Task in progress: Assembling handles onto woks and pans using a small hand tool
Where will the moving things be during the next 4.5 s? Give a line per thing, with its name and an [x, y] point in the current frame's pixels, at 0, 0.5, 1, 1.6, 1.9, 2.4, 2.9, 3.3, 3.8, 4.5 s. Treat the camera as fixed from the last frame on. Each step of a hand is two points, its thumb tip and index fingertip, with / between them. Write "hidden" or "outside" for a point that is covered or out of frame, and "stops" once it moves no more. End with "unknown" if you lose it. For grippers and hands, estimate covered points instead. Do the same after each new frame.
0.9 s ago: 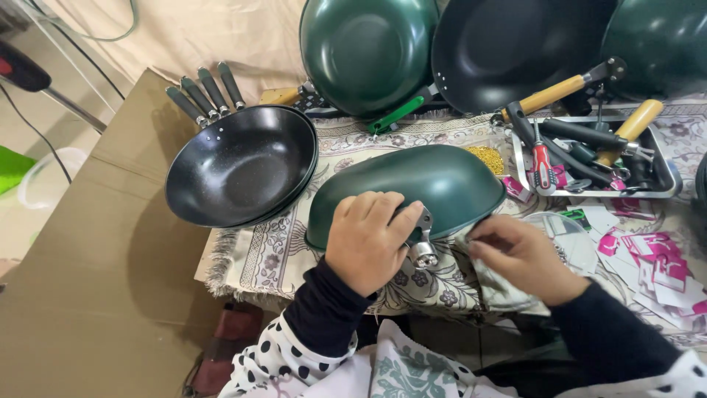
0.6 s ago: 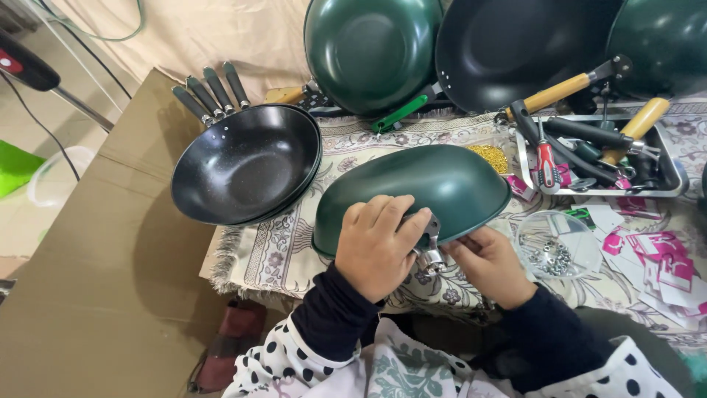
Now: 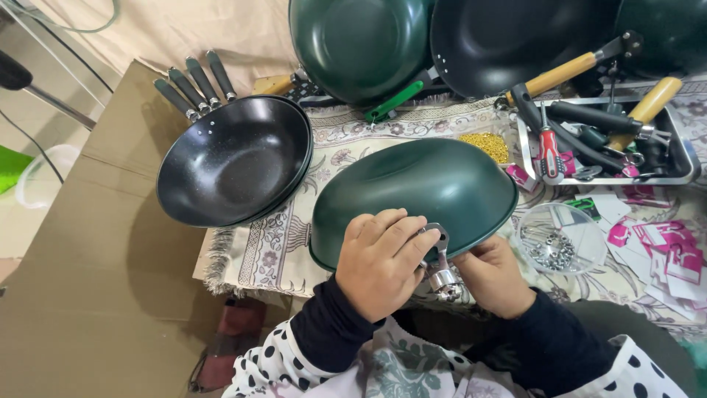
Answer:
green wok with metal handle bracket: [414, 201] [416, 204] [413, 200] [414, 198] [412, 198] [410, 203] [404, 205] [394, 203] [400, 206] [409, 198]
left hand: [419, 255]/[438, 233] [420, 255]/[440, 237] [419, 253]/[436, 234] [418, 252]/[432, 236] [416, 255]/[430, 237] [411, 258]/[428, 242] [419, 247]/[421, 241] [390, 242]/[398, 228] stops
right hand: [436, 243]/[434, 235] [429, 246]/[434, 237] [425, 246]/[429, 232] [432, 251]/[435, 233] [435, 251]/[437, 229] [472, 266]/[460, 243] [454, 251]/[462, 254] [436, 235]/[435, 214] [445, 257]/[442, 219] [499, 245]/[488, 237]

